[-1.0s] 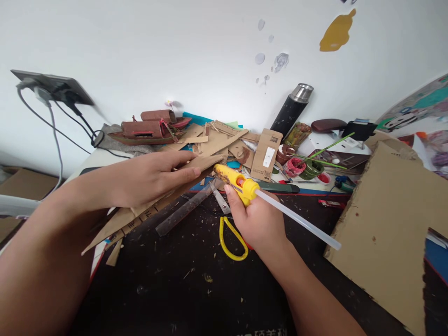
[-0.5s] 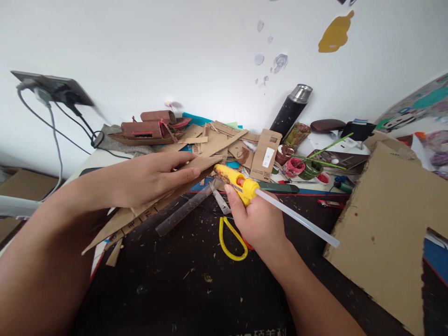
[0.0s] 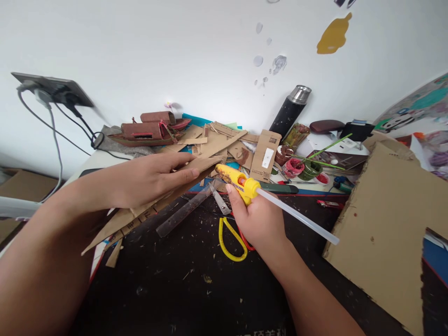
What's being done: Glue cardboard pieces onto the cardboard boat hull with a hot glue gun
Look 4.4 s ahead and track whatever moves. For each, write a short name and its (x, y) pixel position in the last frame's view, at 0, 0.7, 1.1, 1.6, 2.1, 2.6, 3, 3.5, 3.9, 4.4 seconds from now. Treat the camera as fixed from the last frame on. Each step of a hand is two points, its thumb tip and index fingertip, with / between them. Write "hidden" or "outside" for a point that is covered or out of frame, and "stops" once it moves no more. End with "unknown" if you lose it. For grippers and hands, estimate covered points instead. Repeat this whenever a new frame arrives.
left hand: (194, 171)/(200, 163) (198, 174)/(200, 178) (195, 173)/(200, 176) (196, 173)/(200, 174) (196, 177)/(204, 176) (199, 172)/(206, 168) (198, 175)/(205, 167) (194, 178)/(205, 174) stops

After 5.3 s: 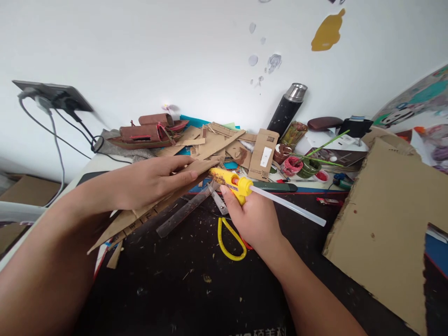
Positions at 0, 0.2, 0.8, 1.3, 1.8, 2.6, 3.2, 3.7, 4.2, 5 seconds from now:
cardboard boat hull: (153, 208) (157, 204) (166, 188) (183, 203) (201, 217) (205, 221) (211, 221) (217, 221) (219, 229) (218, 205)
yellow hot glue gun: (233, 183) (236, 182) (257, 169) (267, 166) (270, 167) (266, 166) (264, 166) (269, 164) (273, 161) (267, 159)
left hand: (199, 175)/(205, 171) (198, 170)/(201, 169) (187, 151)/(193, 149) unknown
right hand: (223, 186)/(223, 190) (226, 185)/(228, 190) (247, 170)/(244, 196) (263, 160)/(247, 179) (265, 160)/(252, 181) (263, 160)/(251, 186) (253, 164)/(250, 191) (264, 158)/(258, 191) (269, 157)/(251, 176) (270, 157)/(250, 174)

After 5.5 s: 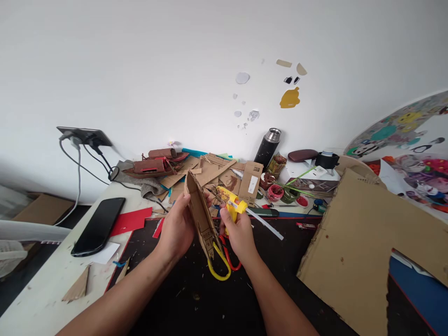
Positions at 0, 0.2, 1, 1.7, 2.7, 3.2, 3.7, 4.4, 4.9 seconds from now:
cardboard boat hull: (201, 215) (194, 205) (127, 180) (180, 203) (190, 213) (188, 215) (189, 216) stops
yellow hot glue gun: (233, 203) (224, 206) (170, 264) (155, 285) stops
left hand: (195, 192)/(202, 193) (186, 186)/(192, 184) (99, 160)/(116, 153) (171, 176)/(185, 174) (183, 183)/(196, 181) (186, 185)/(192, 185) (187, 186)/(193, 185) (185, 181)/(200, 187) (183, 182)/(198, 197)
right hand: (221, 205)/(220, 210) (208, 216)/(211, 214) (172, 271)/(169, 254) (197, 222)/(193, 227) (184, 234)/(185, 238) (180, 238)/(183, 240) (181, 237)/(184, 241) (183, 235)/(185, 240) (184, 234)/(185, 239)

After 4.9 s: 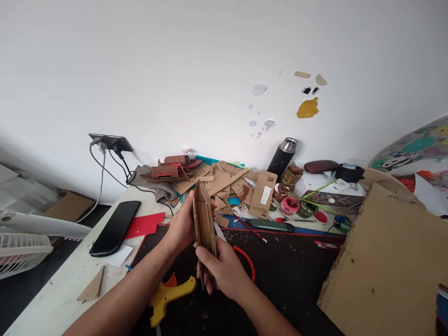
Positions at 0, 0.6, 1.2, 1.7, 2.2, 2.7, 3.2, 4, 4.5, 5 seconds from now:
cardboard boat hull: (204, 226) (215, 218) (223, 214) (214, 217) (198, 218) (199, 218) (205, 213) (214, 209) (210, 205) (203, 202)
left hand: (197, 189)/(211, 205) (194, 186)/(182, 210) (141, 165)/(140, 193) (219, 216)/(220, 212) (208, 213)/(212, 206) (212, 215)/(215, 210) (207, 202)/(203, 193) (218, 221)/(211, 227) (215, 214)/(212, 213) (214, 209)/(209, 209)
right hand: (196, 245)/(196, 249) (209, 233)/(201, 238) (219, 227)/(207, 232) (202, 238)/(206, 235) (201, 246)/(196, 236) (196, 247)/(195, 242) (198, 246)/(198, 234) (210, 232)/(206, 234) (212, 230)/(208, 231) (218, 226)/(211, 240)

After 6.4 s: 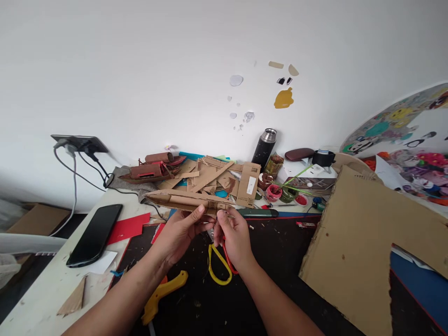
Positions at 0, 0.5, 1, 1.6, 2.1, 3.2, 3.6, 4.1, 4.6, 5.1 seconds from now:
cardboard boat hull: (190, 201) (200, 204) (195, 241) (198, 246) (196, 244) (199, 248) (197, 249) (193, 248) (194, 253) (202, 250)
left hand: (208, 205)/(211, 204) (225, 229)/(231, 223) (201, 219)/(202, 203) (202, 211)/(203, 211) (199, 211)/(201, 205) (201, 213)/(202, 206) (200, 214)/(200, 207) (199, 215)/(200, 210) (202, 216)/(202, 211) (209, 211)/(204, 204)
right hand: (219, 210)/(215, 218) (232, 200)/(230, 225) (219, 206)/(220, 225) (211, 215)/(204, 217) (200, 225)/(198, 226) (202, 223)/(201, 217) (203, 223)/(205, 213) (205, 222)/(205, 214) (204, 222)/(207, 216) (209, 215)/(212, 213)

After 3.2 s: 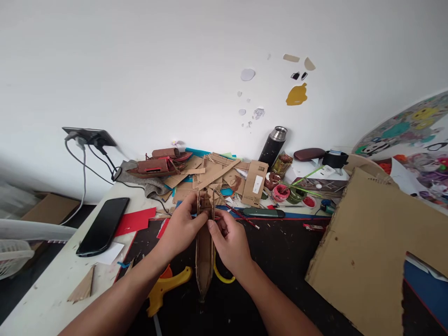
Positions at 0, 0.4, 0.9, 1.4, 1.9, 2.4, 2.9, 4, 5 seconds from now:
cardboard boat hull: (204, 245) (203, 246) (199, 245) (200, 250) (208, 247) (203, 245) (203, 250) (196, 251) (197, 238)
left hand: (208, 210)/(208, 203) (206, 211)/(207, 204) (205, 212)/(206, 207) (208, 214)/(208, 209) (216, 208)/(211, 201) (215, 205)/(213, 204) (219, 214)/(225, 215) (219, 217)/(228, 217) (198, 199)/(199, 183)
right hand: (208, 220)/(207, 214) (209, 220)/(211, 210) (210, 219)/(211, 212) (210, 219)/(213, 214) (216, 213)/(218, 211) (217, 212)/(217, 211) (223, 206)/(218, 216) (217, 210)/(214, 217) (195, 235)/(201, 218)

